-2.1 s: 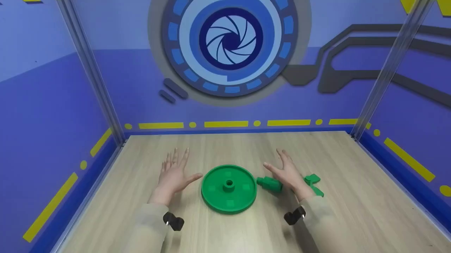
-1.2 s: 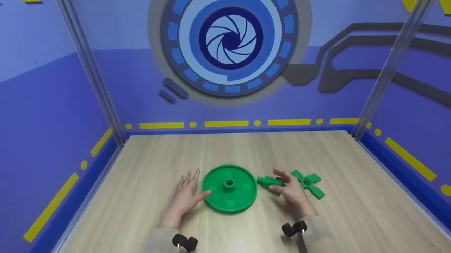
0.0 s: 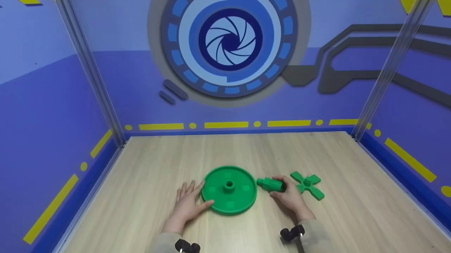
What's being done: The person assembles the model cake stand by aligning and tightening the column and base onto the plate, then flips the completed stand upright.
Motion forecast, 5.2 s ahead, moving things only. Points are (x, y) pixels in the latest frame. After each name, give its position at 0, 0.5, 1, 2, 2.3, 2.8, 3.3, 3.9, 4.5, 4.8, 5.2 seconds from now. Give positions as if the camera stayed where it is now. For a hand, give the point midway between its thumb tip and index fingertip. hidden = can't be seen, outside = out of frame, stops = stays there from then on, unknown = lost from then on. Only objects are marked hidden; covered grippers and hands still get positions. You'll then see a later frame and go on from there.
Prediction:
green threaded column: (271, 185) (271, 180) (273, 176) (264, 176) (256, 172) (239, 171) (230, 172) stops
right hand: (274, 187) (276, 182) (278, 177) (266, 175) (259, 171) (243, 169) (234, 170) (234, 173) stops

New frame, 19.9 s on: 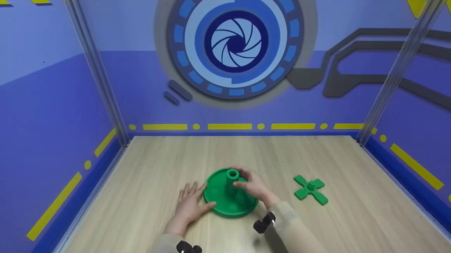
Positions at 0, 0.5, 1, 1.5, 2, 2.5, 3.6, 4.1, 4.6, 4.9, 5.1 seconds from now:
right hand: (234, 177) (234, 178) (234, 179) (234, 178) (234, 179) (239, 177) (317, 176) (320, 191) (318, 197) stops

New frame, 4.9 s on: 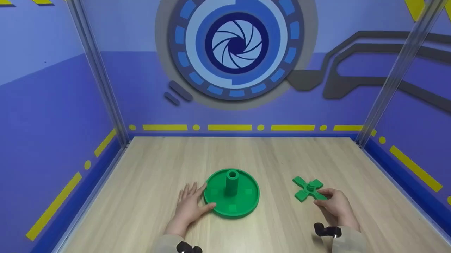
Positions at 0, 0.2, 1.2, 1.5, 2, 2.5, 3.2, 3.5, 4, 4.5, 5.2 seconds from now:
green cross-shaped base: (310, 189) (310, 189) (294, 172) (289, 171) (275, 168) (253, 164) (234, 167) (233, 170) stops
right hand: (319, 199) (319, 198) (308, 177) (304, 174) (290, 169) (269, 163) (249, 166) (248, 168) (249, 171) (247, 175) (241, 180)

